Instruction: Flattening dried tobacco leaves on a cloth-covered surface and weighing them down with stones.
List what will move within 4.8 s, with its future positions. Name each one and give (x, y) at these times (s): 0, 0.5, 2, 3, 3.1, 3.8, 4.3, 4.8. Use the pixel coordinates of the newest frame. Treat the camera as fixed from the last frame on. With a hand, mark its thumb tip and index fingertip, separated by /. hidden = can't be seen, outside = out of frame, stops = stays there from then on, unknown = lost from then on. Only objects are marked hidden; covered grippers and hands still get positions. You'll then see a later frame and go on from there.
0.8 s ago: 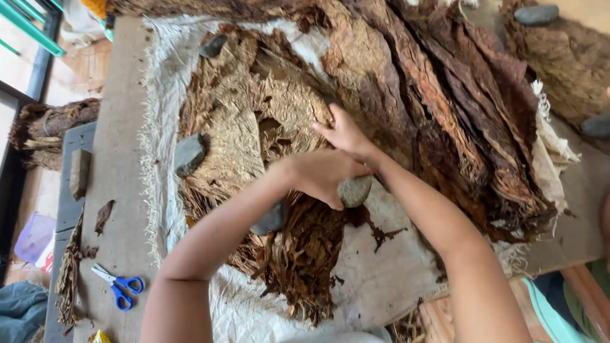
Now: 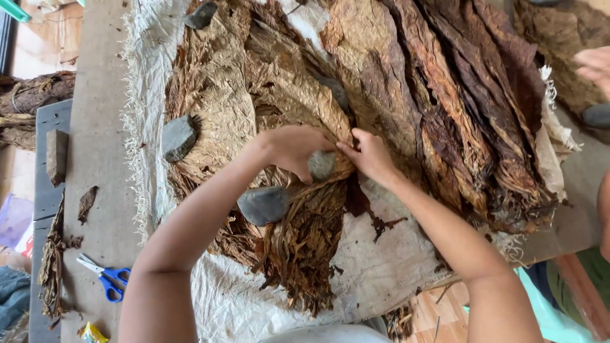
large tan tobacco leaf: (303, 110) (289, 110) (257, 124) (259, 133) (259, 134) (252, 135) (259, 135) (260, 125)
left hand: (308, 180)/(331, 154) (305, 64)/(295, 44) (219, 53)/(203, 60) (202, 54)/(204, 63) (210, 61)/(204, 62) (187, 50)/(185, 51) (205, 61)/(207, 50) (201, 52)/(190, 40)
right hand: (335, 150)/(349, 149) (336, 114)/(326, 82) (231, 70)/(237, 51) (220, 92)/(232, 68) (220, 93)/(232, 68) (219, 94)/(230, 69) (220, 90)/(231, 70) (237, 47)/(248, 36)

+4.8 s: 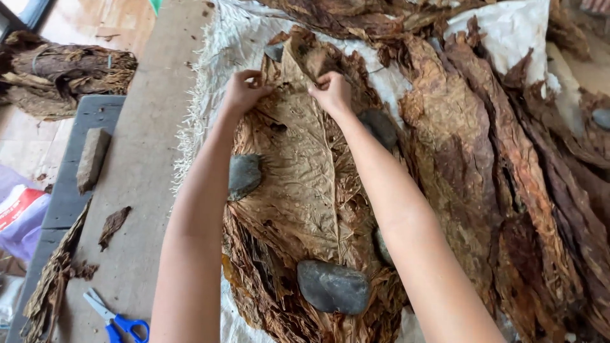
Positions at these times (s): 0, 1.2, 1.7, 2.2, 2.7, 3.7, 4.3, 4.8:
dark oval stone: (378, 129) (378, 129) (378, 129) (378, 129) (373, 128) (370, 100) stops
dark angular stone: (275, 50) (294, 50) (302, 54) (310, 59) (320, 64) stops
large tan tobacco leaf: (307, 171) (321, 172) (317, 173) (319, 177) (324, 182) (316, 181) (315, 181) (315, 169)
left hand: (272, 85)/(264, 71) (290, 56)/(279, 34) unknown
right hand: (307, 89)/(320, 81) (369, 97)/(362, 69) (340, 92)/(352, 86) (353, 94)/(364, 88) (356, 139)/(379, 117) (289, 124)/(301, 97) (282, 135)/(294, 107) (337, 144)/(335, 120)

